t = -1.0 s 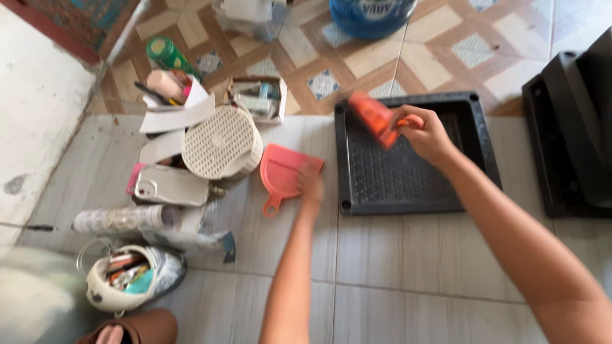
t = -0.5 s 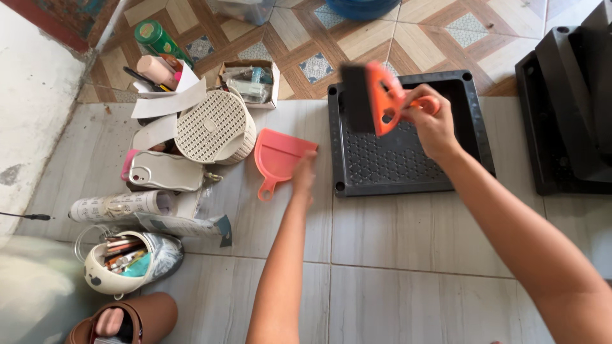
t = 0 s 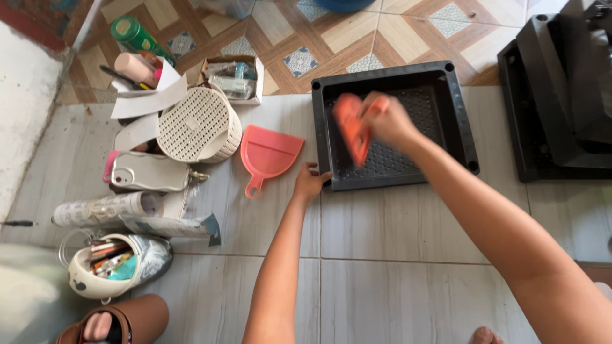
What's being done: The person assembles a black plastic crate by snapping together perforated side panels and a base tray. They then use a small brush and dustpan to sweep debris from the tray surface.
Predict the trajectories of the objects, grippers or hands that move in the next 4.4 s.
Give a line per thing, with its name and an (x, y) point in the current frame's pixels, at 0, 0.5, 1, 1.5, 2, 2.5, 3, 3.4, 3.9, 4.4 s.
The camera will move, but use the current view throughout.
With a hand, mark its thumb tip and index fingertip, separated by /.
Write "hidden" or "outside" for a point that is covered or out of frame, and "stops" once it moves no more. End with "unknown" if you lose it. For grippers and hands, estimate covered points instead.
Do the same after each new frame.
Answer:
small orange hand brush with black bristles: (354, 127) (421, 134) (447, 96) (439, 64) (433, 72) (383, 129) (375, 103) (381, 97) (455, 57) (495, 1)
left hand: (330, 175)/(314, 165) (329, 172)/(313, 166) (329, 173)/(312, 164) (339, 175)/(319, 158) (349, 177)/(327, 162) (354, 180)/(332, 163) (353, 182)/(330, 163) (356, 182)/(331, 165) (357, 182)/(330, 167) (348, 125)/(348, 124)
right hand: (370, 118)/(371, 116) (404, 133)/(407, 125) (419, 123)/(418, 113) (440, 104)/(438, 99) (447, 106)/(441, 106) (396, 125)/(390, 122) (380, 90)/(381, 87) (398, 88)/(396, 88) (438, 79)/(432, 71) (485, 39)/(479, 33)

